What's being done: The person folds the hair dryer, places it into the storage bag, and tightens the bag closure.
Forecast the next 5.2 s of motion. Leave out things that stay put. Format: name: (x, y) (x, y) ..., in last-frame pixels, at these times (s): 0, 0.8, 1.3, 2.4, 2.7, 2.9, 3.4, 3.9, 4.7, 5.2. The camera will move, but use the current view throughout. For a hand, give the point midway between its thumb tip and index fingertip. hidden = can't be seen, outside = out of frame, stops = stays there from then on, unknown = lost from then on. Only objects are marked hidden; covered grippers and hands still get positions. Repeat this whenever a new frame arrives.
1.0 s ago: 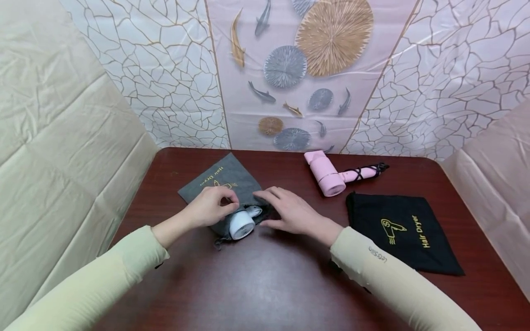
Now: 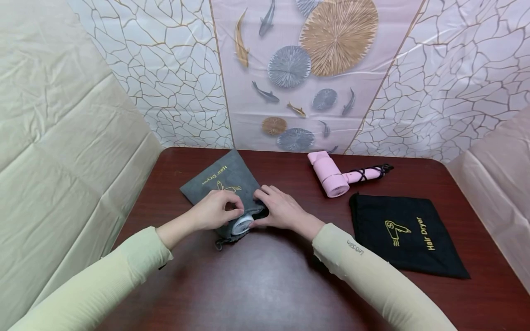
white hair dryer: (243, 223) (241, 217) (243, 218) (240, 219) (238, 215) (236, 216) (235, 217) (235, 217) (238, 206) hidden
gray drawstring bag: (224, 188) (226, 189) (230, 191) (240, 189) (249, 190) (250, 191) (248, 193) (249, 193) (249, 187) (249, 182)
left hand: (248, 212) (246, 210) (241, 218) (226, 217) (224, 207) (222, 208) (220, 220) (221, 222) (206, 202) (190, 185)
right hand: (258, 213) (259, 206) (278, 202) (288, 209) (286, 219) (282, 222) (281, 223) (285, 225) (301, 204) (319, 189)

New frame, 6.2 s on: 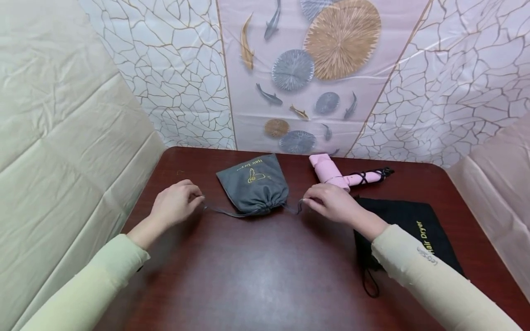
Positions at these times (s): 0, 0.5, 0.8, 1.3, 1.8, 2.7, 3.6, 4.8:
pink hair dryer with black cord: (338, 177) (338, 177) (338, 177) (338, 177) (338, 177) (338, 177) (336, 177) (327, 192)
left hand: (208, 198) (237, 206) (237, 207) (231, 198) (236, 191) (258, 195) (267, 216) unknown
right hand: (309, 201) (292, 202) (283, 208) (276, 217) (318, 205) (348, 180) (327, 169) (324, 194)

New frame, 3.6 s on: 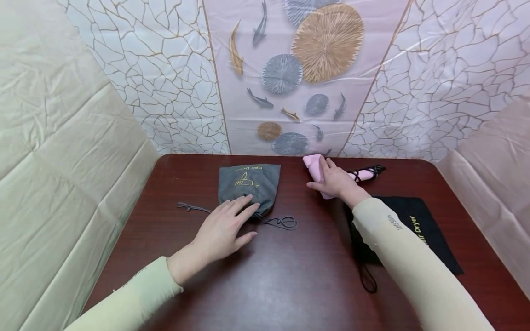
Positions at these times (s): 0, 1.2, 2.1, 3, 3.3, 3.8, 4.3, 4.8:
pink hair dryer with black cord: (328, 177) (319, 191) (307, 229) (312, 234) stops
right hand: (320, 169) (318, 194) (304, 235) (330, 222) (336, 216) (341, 212) stops

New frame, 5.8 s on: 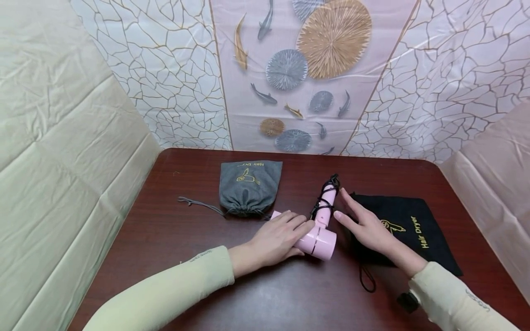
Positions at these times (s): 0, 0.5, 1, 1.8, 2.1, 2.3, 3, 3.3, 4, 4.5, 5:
pink hair dryer with black cord: (316, 233) (314, 232) (314, 234) (316, 233) (316, 233) (316, 234) (313, 235) (310, 235) (303, 235) stops
left hand: (313, 237) (309, 237) (310, 240) (312, 241) (312, 240) (312, 240) (311, 243) (309, 245) (303, 243) stops
right hand: (342, 200) (338, 190) (333, 186) (334, 186) (334, 185) (333, 187) (316, 190) (316, 187) (304, 191) stops

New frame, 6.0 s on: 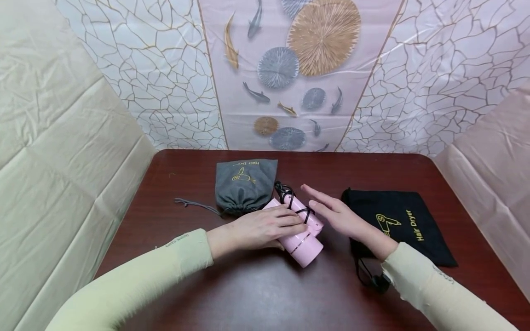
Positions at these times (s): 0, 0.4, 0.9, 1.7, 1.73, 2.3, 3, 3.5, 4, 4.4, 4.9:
pink hair dryer with black cord: (298, 231) (297, 234) (295, 232) (291, 228) (291, 228) (290, 227) (290, 227) (289, 224) (291, 220) (294, 217) (298, 216)
black drawstring bag: (397, 227) (397, 227) (397, 227) (397, 227) (397, 227) (397, 227) (393, 226) (389, 225) (386, 223) (377, 213) (372, 214)
left hand: (298, 237) (297, 240) (296, 237) (283, 225) (283, 225) (277, 228) (285, 233) (289, 229) (294, 224) (297, 219) (302, 221)
right hand: (311, 194) (326, 193) (341, 198) (356, 212) (356, 212) (350, 217) (354, 217) (362, 213) (376, 200) (378, 189) (369, 197)

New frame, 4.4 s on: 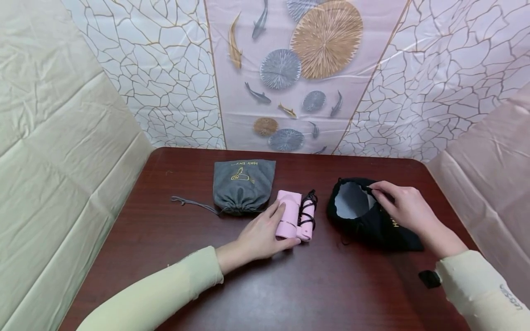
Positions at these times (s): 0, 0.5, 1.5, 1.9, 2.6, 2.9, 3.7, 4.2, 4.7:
pink hair dryer with black cord: (293, 217) (297, 217) (298, 216) (298, 216) (297, 216) (301, 215) (319, 224) (323, 230) (323, 224)
black drawstring bag: (374, 215) (369, 216) (365, 217) (365, 216) (364, 215) (364, 215) (353, 208) (350, 203) (347, 200)
left hand: (296, 220) (300, 221) (294, 226) (293, 222) (294, 217) (296, 218) (310, 229) (314, 234) (316, 227)
right hand: (376, 192) (366, 199) (362, 202) (362, 203) (360, 202) (360, 200) (347, 198) (344, 200) (342, 203)

